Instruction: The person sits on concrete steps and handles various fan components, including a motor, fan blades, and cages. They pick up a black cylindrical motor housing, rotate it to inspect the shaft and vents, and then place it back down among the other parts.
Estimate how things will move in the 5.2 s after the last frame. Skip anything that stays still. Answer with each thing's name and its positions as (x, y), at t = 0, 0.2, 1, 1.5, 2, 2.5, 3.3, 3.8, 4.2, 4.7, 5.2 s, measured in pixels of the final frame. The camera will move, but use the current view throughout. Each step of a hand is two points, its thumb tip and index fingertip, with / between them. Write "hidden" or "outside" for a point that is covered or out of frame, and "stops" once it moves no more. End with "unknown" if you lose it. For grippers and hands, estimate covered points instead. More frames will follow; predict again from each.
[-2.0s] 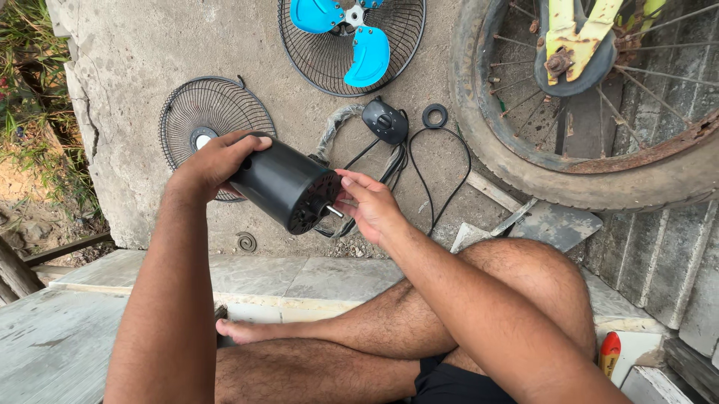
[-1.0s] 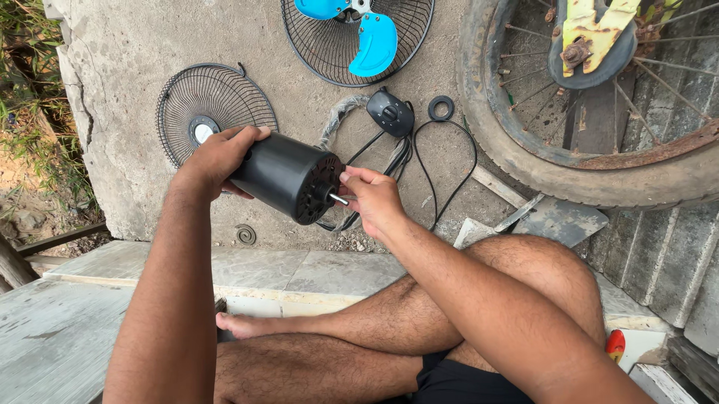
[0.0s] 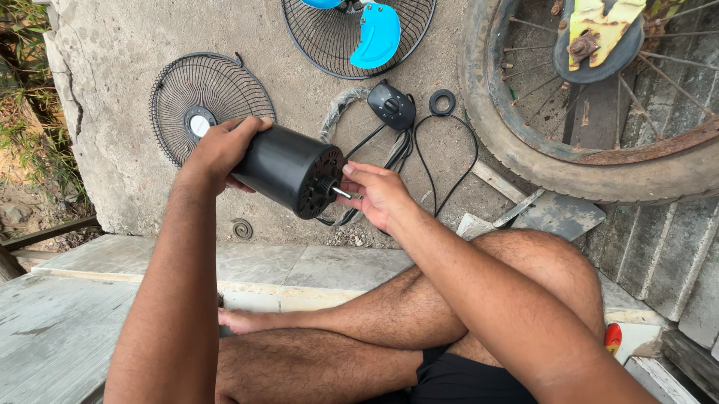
black cylindrical fan motor with attached stand and cord: (288, 169) (288, 171) (288, 160) (285, 158) (289, 162) (297, 155) (297, 154) (292, 159) (294, 156) stops
left hand: (265, 122)/(258, 130) (270, 126)/(255, 130) (336, 213)/(319, 200) (336, 201)/(326, 198) (331, 202)/(317, 202) (335, 192)/(319, 193) (337, 199)/(317, 197) (334, 203)/(318, 202) (331, 201)/(315, 202) (337, 209)/(258, 183) (226, 113)/(193, 117)
right hand: (349, 170)/(343, 165) (348, 175)/(341, 173) (351, 155)/(340, 149) (237, 147)/(228, 99) (250, 150)/(277, 121) (249, 142)/(285, 112) (252, 139)/(279, 109) (253, 145)/(266, 120) (254, 143)/(260, 101) (363, 141)/(354, 130) (367, 176)/(350, 150)

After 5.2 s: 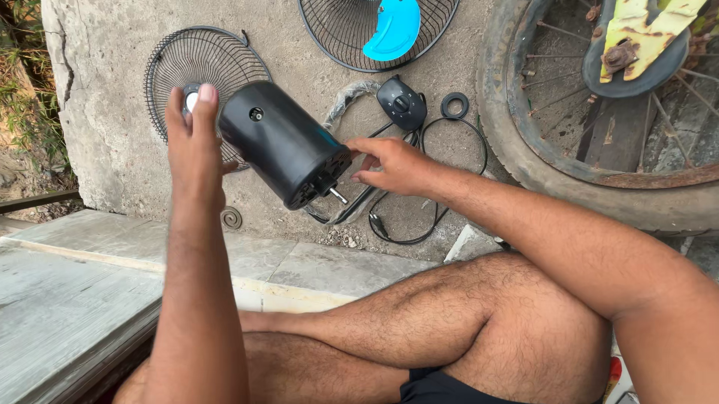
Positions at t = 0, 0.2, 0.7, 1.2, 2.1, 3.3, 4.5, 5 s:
black cylindrical fan motor with attached stand and cord: (284, 144) (292, 145) (294, 148) stops
left hand: (212, 96)/(178, 97) (270, 73)/(255, 96) (273, 81)/(261, 106) (271, 83)/(253, 108) (276, 89)/(262, 105) (271, 87)/(264, 110) (268, 90)/(253, 113) (255, 90)/(244, 114)
right hand: (356, 179)/(342, 150) (353, 173)/(338, 152) (349, 176)/(354, 165) (350, 176)/(350, 167) (344, 179)/(346, 158) (360, 167)/(348, 166) (357, 173)/(346, 174) (354, 161)/(344, 160)

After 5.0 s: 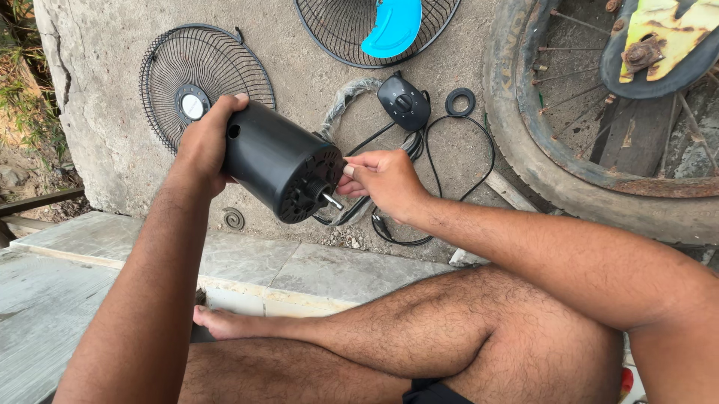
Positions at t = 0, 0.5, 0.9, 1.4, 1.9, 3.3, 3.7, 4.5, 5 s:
black cylindrical fan motor with attached stand and cord: (283, 162) (278, 155) (295, 141) (292, 150) (280, 149) (290, 144) (293, 139) (268, 170) (281, 143)
left hand: (240, 100)/(233, 122) (229, 199)/(251, 185) (306, 190)/(323, 178) (284, 194)/(303, 193) (309, 212)/(294, 208) (337, 203)/(326, 198) (334, 206)/(326, 205) (297, 216)/(285, 216) (292, 212)/(273, 205)
right hand: (350, 168)/(339, 166) (359, 178)/(343, 161) (362, 171)/(360, 154) (368, 154)/(355, 132) (348, 145)/(342, 136) (357, 173)/(350, 170) (363, 178)/(360, 175) (333, 167)/(320, 160) (366, 154)/(354, 149)

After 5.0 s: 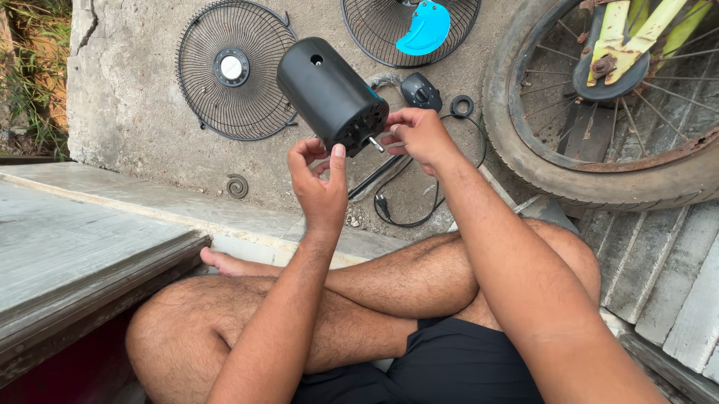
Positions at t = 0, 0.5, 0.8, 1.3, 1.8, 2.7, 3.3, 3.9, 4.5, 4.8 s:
black cylindrical fan motor with attached stand and cord: (331, 95) (325, 103) (326, 96) (328, 96) (330, 97) (343, 101) (345, 102) (341, 100) (337, 102) (332, 101)
left hand: (337, 149)/(319, 142) (352, 164)/(347, 153) (349, 156)/(345, 150) (337, 157)/(337, 149) (327, 143)/(339, 141) (308, 48)/(304, 57) (312, 46)/(309, 60) (304, 49)/(304, 58) (302, 48)/(300, 62) (297, 48)/(296, 67)
right hand: (391, 127)/(381, 123) (383, 129)/(375, 124) (382, 126)/(379, 124) (382, 144)/(376, 102) (348, 158)/(378, 108) (347, 161)/(375, 113) (363, 161)/(377, 117) (384, 138)/(384, 116) (387, 129)/(379, 128) (382, 127)/(375, 130)

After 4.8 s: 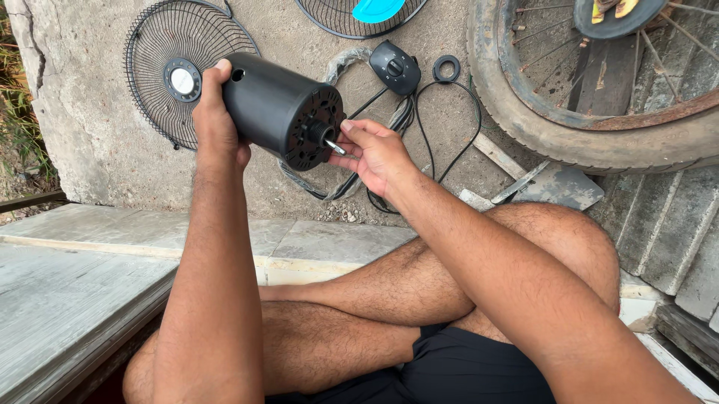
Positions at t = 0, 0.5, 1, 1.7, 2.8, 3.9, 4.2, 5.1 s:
black cylindrical fan motor with attached stand and cord: (283, 110) (283, 111) (282, 114) (281, 113) (283, 111) (285, 103) (290, 115) (336, 103)
left hand: (222, 64)/(237, 77) (220, 70)/(229, 83) (218, 70)/(233, 75) (216, 74)/(233, 79) (219, 71)/(233, 77) (299, 143)/(278, 128) (324, 133)/(302, 116) (382, 172)/(369, 146)
right hand: (347, 124)/(341, 128) (349, 119)/(343, 123) (345, 122)/(344, 128) (344, 119)/(339, 131) (335, 153)/(335, 154) (366, 113)/(361, 99) (362, 114)/(355, 100) (340, 162)/(303, 57)

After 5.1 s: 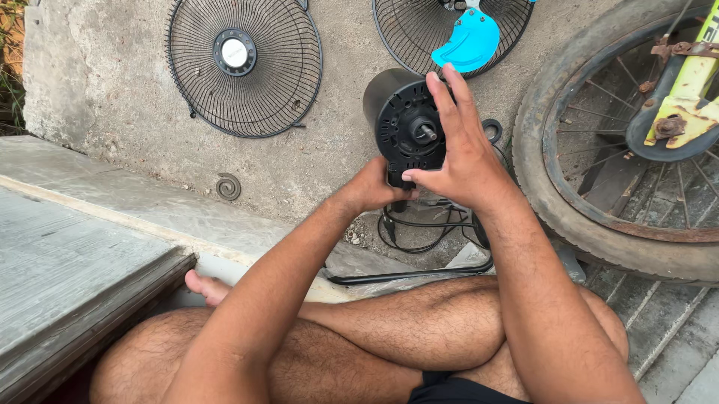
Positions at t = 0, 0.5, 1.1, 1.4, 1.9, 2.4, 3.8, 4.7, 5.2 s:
black cylindrical fan motor with attached stand and cord: (408, 121) (406, 125) (408, 119) (405, 118) (403, 116) (402, 114) (396, 113) (400, 111) (403, 112)
left hand: (415, 197)/(405, 168) (409, 197)/(396, 165) (411, 185)/(394, 149) (408, 186)/(393, 149) (410, 186)/(394, 156) (382, 163)/(380, 143) (386, 154)/(382, 148) stops
right hand: (405, 180)/(431, 75) (404, 177)/(416, 82) (398, 166)/(427, 72) (396, 167)/(422, 73) (401, 166)/(418, 73) (399, 167)/(420, 72) (400, 156)/(392, 79) (399, 165)/(401, 84) (398, 165)/(400, 84)

